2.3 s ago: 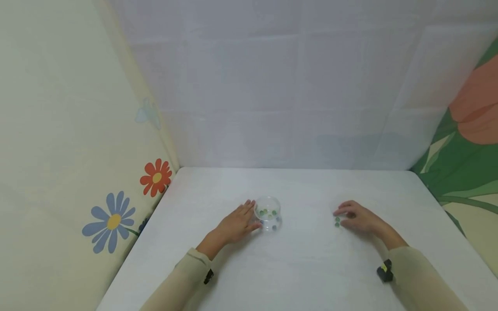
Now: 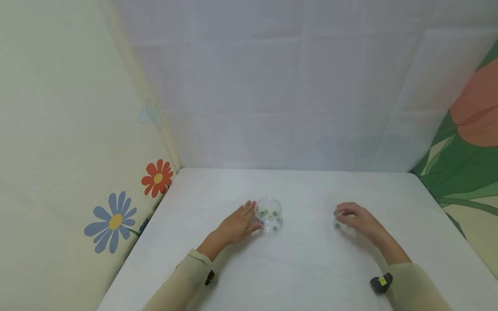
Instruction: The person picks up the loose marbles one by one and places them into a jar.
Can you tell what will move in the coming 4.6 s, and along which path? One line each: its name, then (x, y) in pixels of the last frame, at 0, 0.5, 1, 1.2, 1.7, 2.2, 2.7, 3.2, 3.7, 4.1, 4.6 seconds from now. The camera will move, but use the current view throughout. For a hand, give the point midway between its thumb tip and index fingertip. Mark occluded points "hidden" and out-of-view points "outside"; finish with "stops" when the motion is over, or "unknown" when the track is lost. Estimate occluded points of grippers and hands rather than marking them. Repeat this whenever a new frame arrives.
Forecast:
green glass marble: (336, 213) (329, 211) (322, 210) (318, 208) (308, 206) (298, 204) (287, 203) (280, 202) hidden hidden hidden
right hand: (326, 213) (320, 211) (313, 209) (310, 209) (300, 208) (289, 205) (278, 204) (270, 203) (267, 202) (270, 201) (286, 202)

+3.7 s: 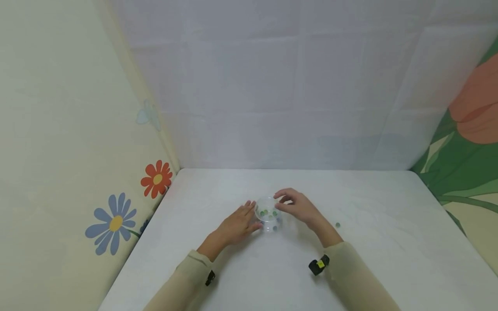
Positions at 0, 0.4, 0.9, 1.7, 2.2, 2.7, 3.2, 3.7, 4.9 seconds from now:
right hand: (266, 201) (270, 201) (285, 202) (312, 206) (322, 210) (328, 216) (329, 221) stops

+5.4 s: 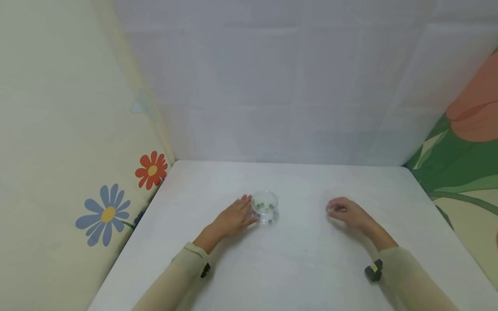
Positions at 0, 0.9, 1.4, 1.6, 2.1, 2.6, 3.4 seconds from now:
green glass marble: (328, 209) (314, 201) (305, 198) (301, 196) (292, 194) (284, 194) hidden
right hand: (319, 210) (305, 202) (296, 198) (292, 198) (284, 195) (275, 195) unknown

